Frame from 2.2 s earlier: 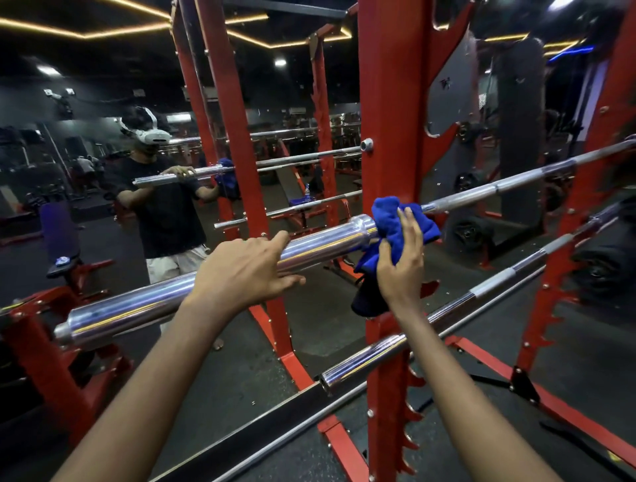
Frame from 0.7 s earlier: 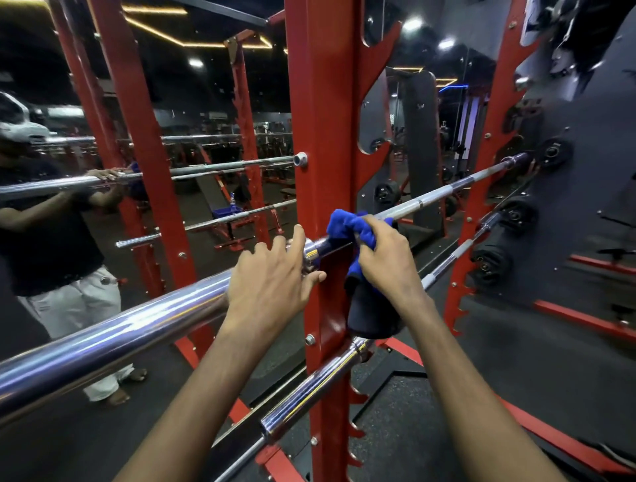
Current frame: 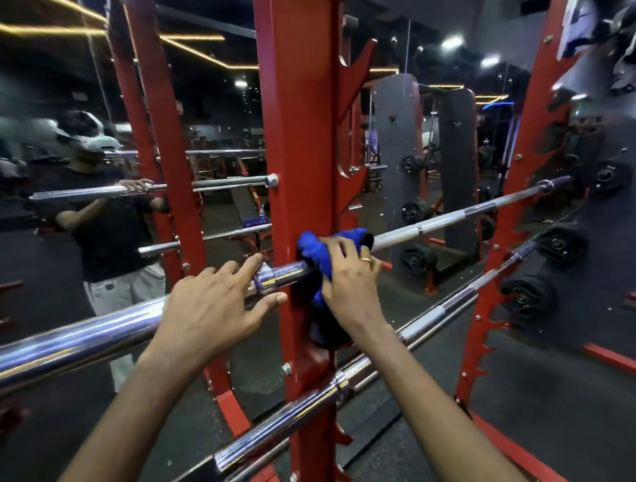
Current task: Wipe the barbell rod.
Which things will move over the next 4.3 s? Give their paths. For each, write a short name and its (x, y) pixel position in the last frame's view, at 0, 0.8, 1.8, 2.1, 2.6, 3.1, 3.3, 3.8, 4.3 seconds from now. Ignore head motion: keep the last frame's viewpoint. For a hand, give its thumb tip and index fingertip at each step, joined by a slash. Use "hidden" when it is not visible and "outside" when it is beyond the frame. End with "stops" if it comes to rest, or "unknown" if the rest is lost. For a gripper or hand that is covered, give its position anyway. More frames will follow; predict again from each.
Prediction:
blue and black cleaning cloth: (332, 278) (394, 250) (392, 254) (399, 249) (403, 246) (429, 233) (441, 229) (449, 227) (457, 224)
left hand: (283, 292)/(260, 247) (303, 277)/(294, 256) (303, 275)/(296, 253) (313, 272)/(298, 252) (367, 270)/(349, 243) (397, 248)/(379, 228) (411, 238)/(386, 231) (416, 228)/(394, 227) (407, 226)/(394, 211)
right hand: (330, 278)/(324, 248) (386, 228)/(392, 226) (383, 227)/(380, 217) (392, 210)/(402, 209) (391, 224)/(394, 226) (421, 217)/(423, 219) (430, 207)/(436, 216) unknown

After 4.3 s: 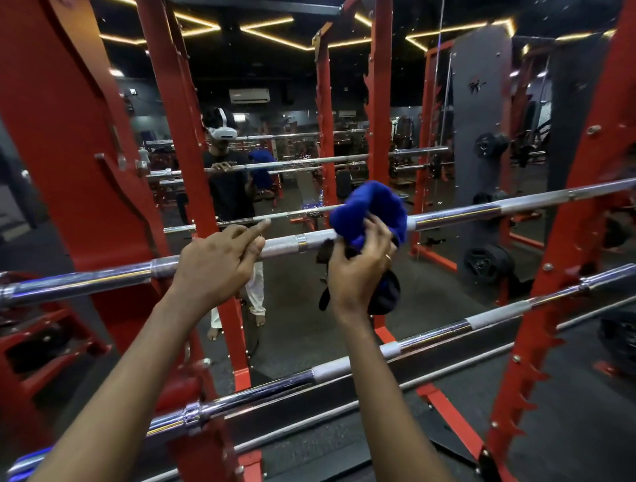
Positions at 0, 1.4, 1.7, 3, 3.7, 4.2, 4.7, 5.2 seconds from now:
blue and black cleaning cloth: (366, 238) (455, 220) (444, 225) (456, 215) (466, 217) (473, 219) (512, 203) (532, 205)
left hand: (261, 238)/(267, 215) (384, 233)/(365, 219) (385, 232)/(368, 219) (397, 233)/(404, 209) unknown
right hand: (336, 230)/(355, 214) (441, 188)/(451, 206) (416, 197)/(435, 207) (453, 200)/(455, 200) unknown

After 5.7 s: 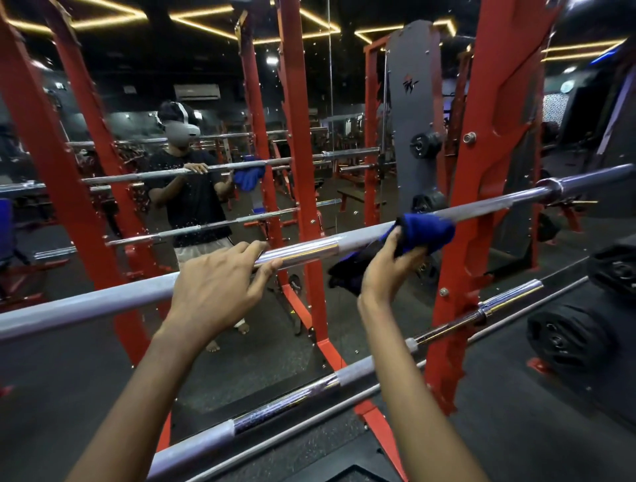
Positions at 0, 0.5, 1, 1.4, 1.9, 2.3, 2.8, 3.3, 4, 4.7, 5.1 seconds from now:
blue and black cleaning cloth: (396, 248) (373, 248) (413, 234) (433, 234) (430, 231) (432, 221) (442, 224) (437, 227) (473, 217) (522, 214) (511, 209)
left hand: (274, 261)/(264, 249) (270, 258)/(269, 229) (335, 275)/(331, 233) (348, 249)/(348, 216) (356, 245)/(360, 212) (362, 243)/(361, 213) (351, 246)/(354, 216) (348, 261)/(361, 228) (369, 266)/(361, 230) (469, 235)/(474, 196) (492, 216)/(478, 194)
right hand: (396, 228)/(407, 227) (353, 271)/(364, 233) (371, 231)/(376, 212) (398, 210)/(413, 220) (388, 208)/(399, 226) (423, 205)/(426, 212) (453, 209)/(462, 212) (428, 232)/(439, 206) (467, 217)/(476, 199) (517, 191)/(525, 183) (509, 217)/(499, 187)

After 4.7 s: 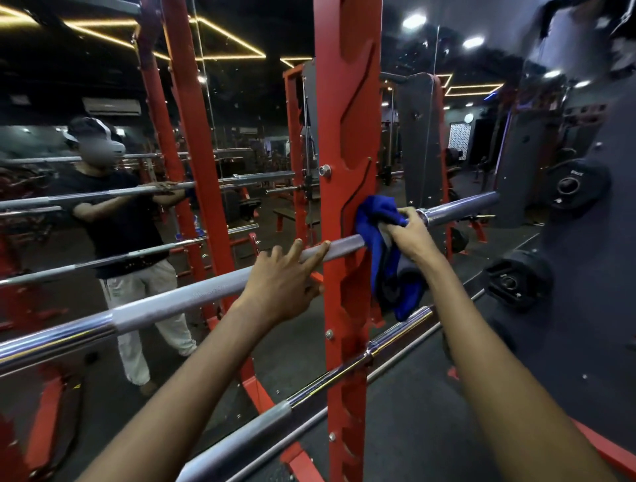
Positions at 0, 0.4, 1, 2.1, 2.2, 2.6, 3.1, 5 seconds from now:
blue and black cleaning cloth: (388, 250) (372, 248) (397, 234) (409, 241) (413, 237) (427, 220) (436, 220) (442, 216)
left hand: (324, 282)/(327, 237) (342, 260)/(334, 233) (361, 256)/(341, 232) (384, 259)/(363, 234) (387, 259)/(364, 235) (389, 266)/(369, 230) (412, 243)/(404, 210) (419, 239)/(401, 217)
right hand: (380, 227)/(388, 217) (369, 257)/(359, 223) (393, 240)/(394, 210) (396, 227)/(410, 228) (387, 232)/(405, 216) (418, 212)/(423, 206) (428, 200)/(426, 210) (435, 235)/(440, 207)

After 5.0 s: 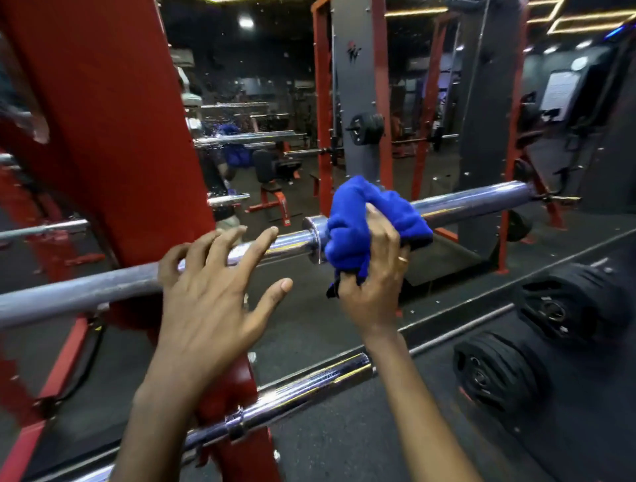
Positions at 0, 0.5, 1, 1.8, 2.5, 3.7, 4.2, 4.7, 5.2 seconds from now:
blue and black cleaning cloth: (370, 231) (373, 247) (377, 267) (436, 218) (406, 248) (449, 214) (430, 231) (454, 218) (465, 207)

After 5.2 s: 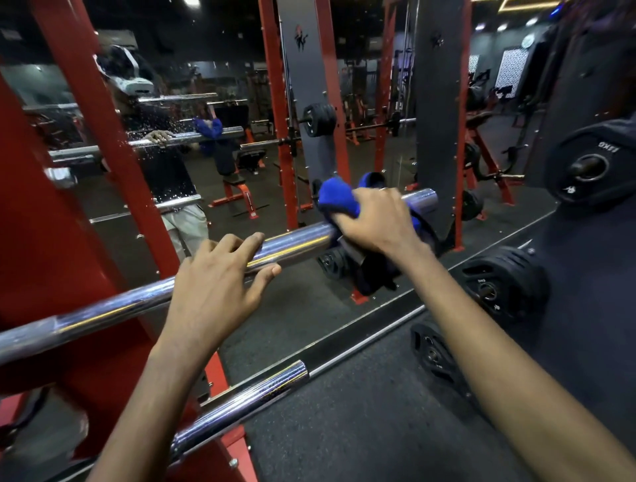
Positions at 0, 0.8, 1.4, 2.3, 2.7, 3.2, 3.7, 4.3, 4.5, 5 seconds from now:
blue and black cleaning cloth: (372, 224) (419, 205) (391, 216) (402, 216) (302, 253) (405, 221) (324, 252) (291, 267) (322, 250) (323, 254)
left hand: (275, 261)/(255, 236) (335, 254)/(306, 224) (340, 248)/(308, 223) (267, 261)/(231, 234) (232, 273)/(206, 247) (217, 226)/(193, 250) (231, 273)/(211, 246) (233, 275)/(219, 240) (245, 278)/(215, 246) (237, 266)/(212, 246)
right hand: (337, 205)/(360, 217) (401, 202)/(415, 200) (381, 246)/(376, 205) (377, 214)/(387, 194) (282, 279)/(279, 235) (386, 212)/(401, 195) (327, 282)/(315, 232) (271, 300)/(270, 249) (312, 279)/(311, 232) (308, 282)/(306, 242)

